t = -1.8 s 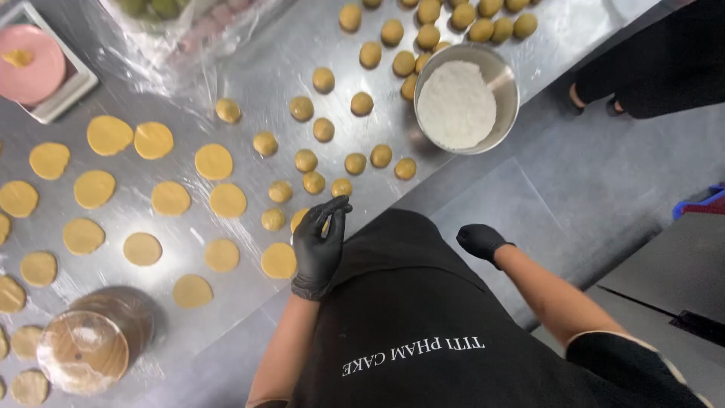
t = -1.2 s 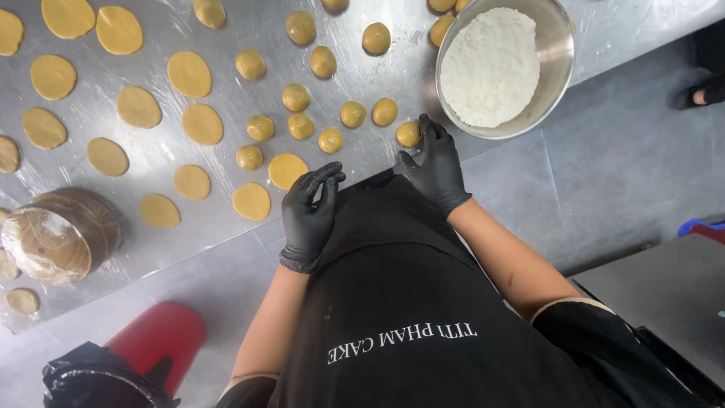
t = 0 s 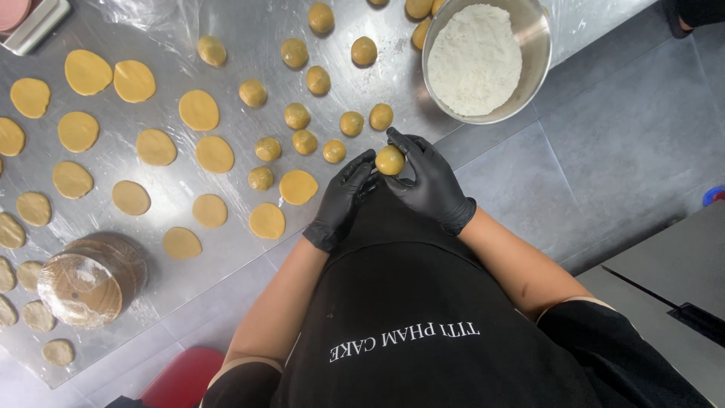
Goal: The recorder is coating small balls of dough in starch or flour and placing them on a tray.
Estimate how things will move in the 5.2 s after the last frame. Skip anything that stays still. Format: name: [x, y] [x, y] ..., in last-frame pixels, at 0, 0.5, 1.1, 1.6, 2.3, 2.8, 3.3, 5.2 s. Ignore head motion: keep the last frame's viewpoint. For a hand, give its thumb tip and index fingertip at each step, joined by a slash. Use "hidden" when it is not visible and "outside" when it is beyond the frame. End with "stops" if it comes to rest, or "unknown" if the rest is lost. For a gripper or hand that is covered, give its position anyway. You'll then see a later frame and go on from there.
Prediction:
yellow dough ball: [390, 160] [393, 165] [405, 143] [445, 106] [494, 88] [507, 91] [488, 86] [443, 78]
left hand: [365, 166]/[375, 152] [377, 160]/[388, 147] [374, 138]/[393, 125] [410, 101]/[424, 92] [443, 90]/[456, 79] [449, 87]/[466, 79] [436, 82]/[451, 75] [440, 51]/[450, 47]
right hand: [385, 174]/[391, 129] [399, 180]/[390, 139] [467, 99]/[442, 84] [465, 106]/[443, 92] [499, 108]/[495, 81] [486, 117]/[484, 87] [471, 124]/[470, 97] unknown

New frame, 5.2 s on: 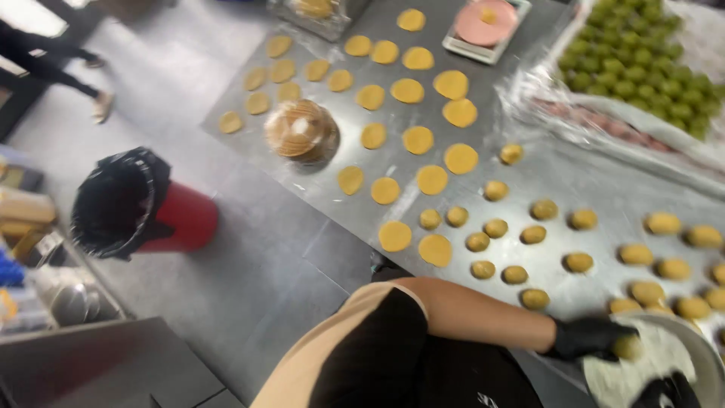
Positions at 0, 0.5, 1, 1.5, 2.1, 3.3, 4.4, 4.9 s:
yellow dough ball: [626, 347] [638, 343] [648, 364] [677, 387] [647, 378] [652, 371] [665, 361] [648, 354]
left hand: [636, 332]/[643, 339] [636, 324]/[652, 341] [654, 349]/[660, 354] [657, 361]/[671, 369] [654, 372]/[666, 370] [642, 347]/[643, 349] [644, 336]/[645, 348] [650, 338]/[656, 352]

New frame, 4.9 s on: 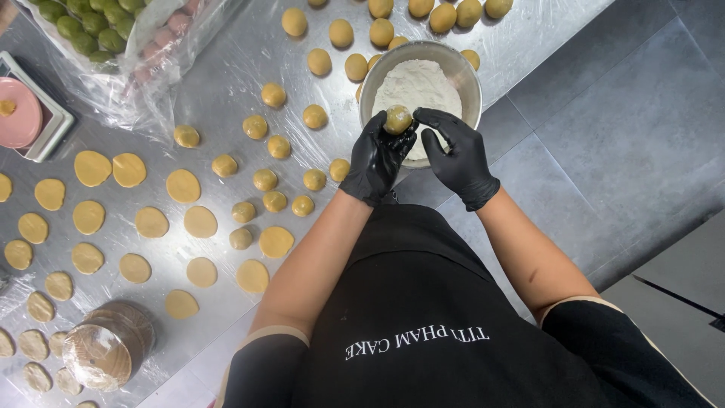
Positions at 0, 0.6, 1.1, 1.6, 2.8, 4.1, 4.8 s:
yellow dough ball: [398, 119] [407, 118] [408, 119] [392, 117] [403, 128] [394, 121] [377, 124]
left hand: [382, 114]/[399, 110] [395, 118]/[399, 102] [395, 120]/[404, 107] [375, 109]/[390, 109] [389, 113]/[407, 120] [387, 109]/[395, 98] [367, 111]/[378, 100]
right hand: [421, 138]/[412, 118] [407, 136]/[413, 100] [412, 136]/[414, 106] [419, 135]/[407, 127] [408, 137]/[407, 105] [402, 147]/[404, 107] [425, 123]/[418, 108]

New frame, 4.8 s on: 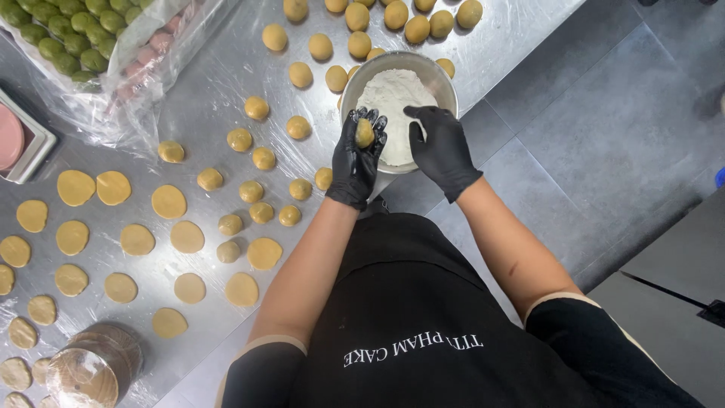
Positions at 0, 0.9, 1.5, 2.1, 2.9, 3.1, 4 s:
yellow dough ball: [364, 133] [391, 123] [387, 115] [381, 126] [393, 119] [404, 105] [391, 130]
left hand: [353, 120]/[363, 110] [376, 107]/[390, 105] [375, 104]/[387, 98] [368, 113]/[381, 110] [378, 112]/[394, 102] [378, 104]/[392, 86] [383, 118]/[402, 106]
right hand: [410, 130]/[403, 116] [403, 139]/[400, 118] [417, 129]/[418, 108] [403, 148]/[402, 113] [390, 128]/[390, 92] [404, 114]/[411, 82] [401, 129]/[394, 105]

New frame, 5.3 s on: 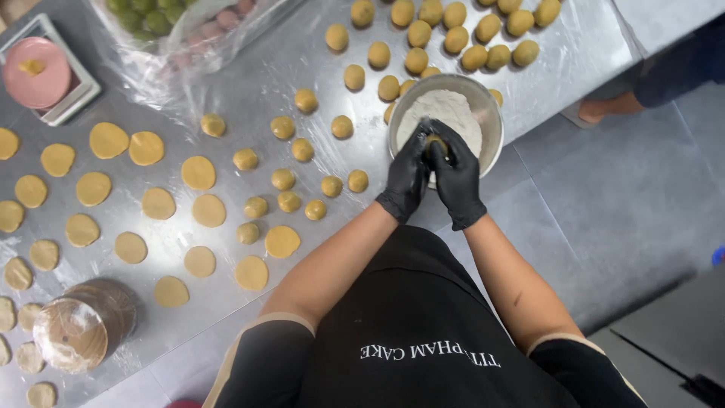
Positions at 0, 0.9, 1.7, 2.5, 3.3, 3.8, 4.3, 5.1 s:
yellow dough ball: [436, 145] [439, 151] [429, 146] [440, 146] [407, 151] [415, 163] [426, 162] [442, 146]
left hand: [418, 138]/[429, 125] [428, 142]/[443, 136] [418, 143]/[427, 127] [421, 145]/[425, 130] [393, 137]/[411, 125] [407, 149]/[423, 146] [420, 156]/[432, 148] [424, 141]/[428, 124]
right hand: [427, 149]/[432, 126] [437, 153]/[435, 130] [424, 150]/[425, 128] [454, 132]/[441, 126] [443, 154]/[448, 153] [418, 154]/[415, 138] [426, 154]/[423, 141] [441, 137]/[439, 122]

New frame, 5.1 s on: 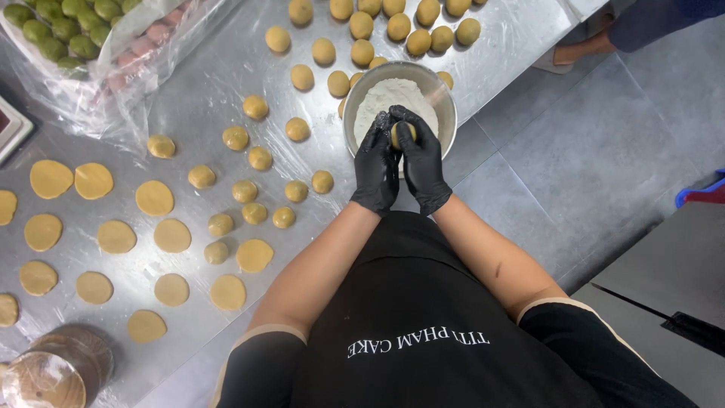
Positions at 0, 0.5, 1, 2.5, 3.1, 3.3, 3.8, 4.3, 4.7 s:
yellow dough ball: [403, 135] [382, 141] [387, 149] [407, 134] [415, 143] [418, 136] [433, 137] [441, 142] [415, 144]
left hand: [384, 133]/[386, 114] [364, 131]/[381, 117] [380, 137]/[392, 126] [387, 130]/[394, 110] [397, 138]/[406, 125] [389, 135]/[409, 125] [403, 141]/[405, 127] [404, 140]/[406, 130] [401, 138]/[417, 132]
right hand: [400, 127]/[397, 112] [406, 123]/[408, 117] [388, 145]/[383, 121] [404, 139]/[412, 111] [421, 128]/[422, 105] [408, 138]/[415, 112] [442, 118]/[431, 116] [441, 123]/[434, 122] [417, 143]/[413, 123]

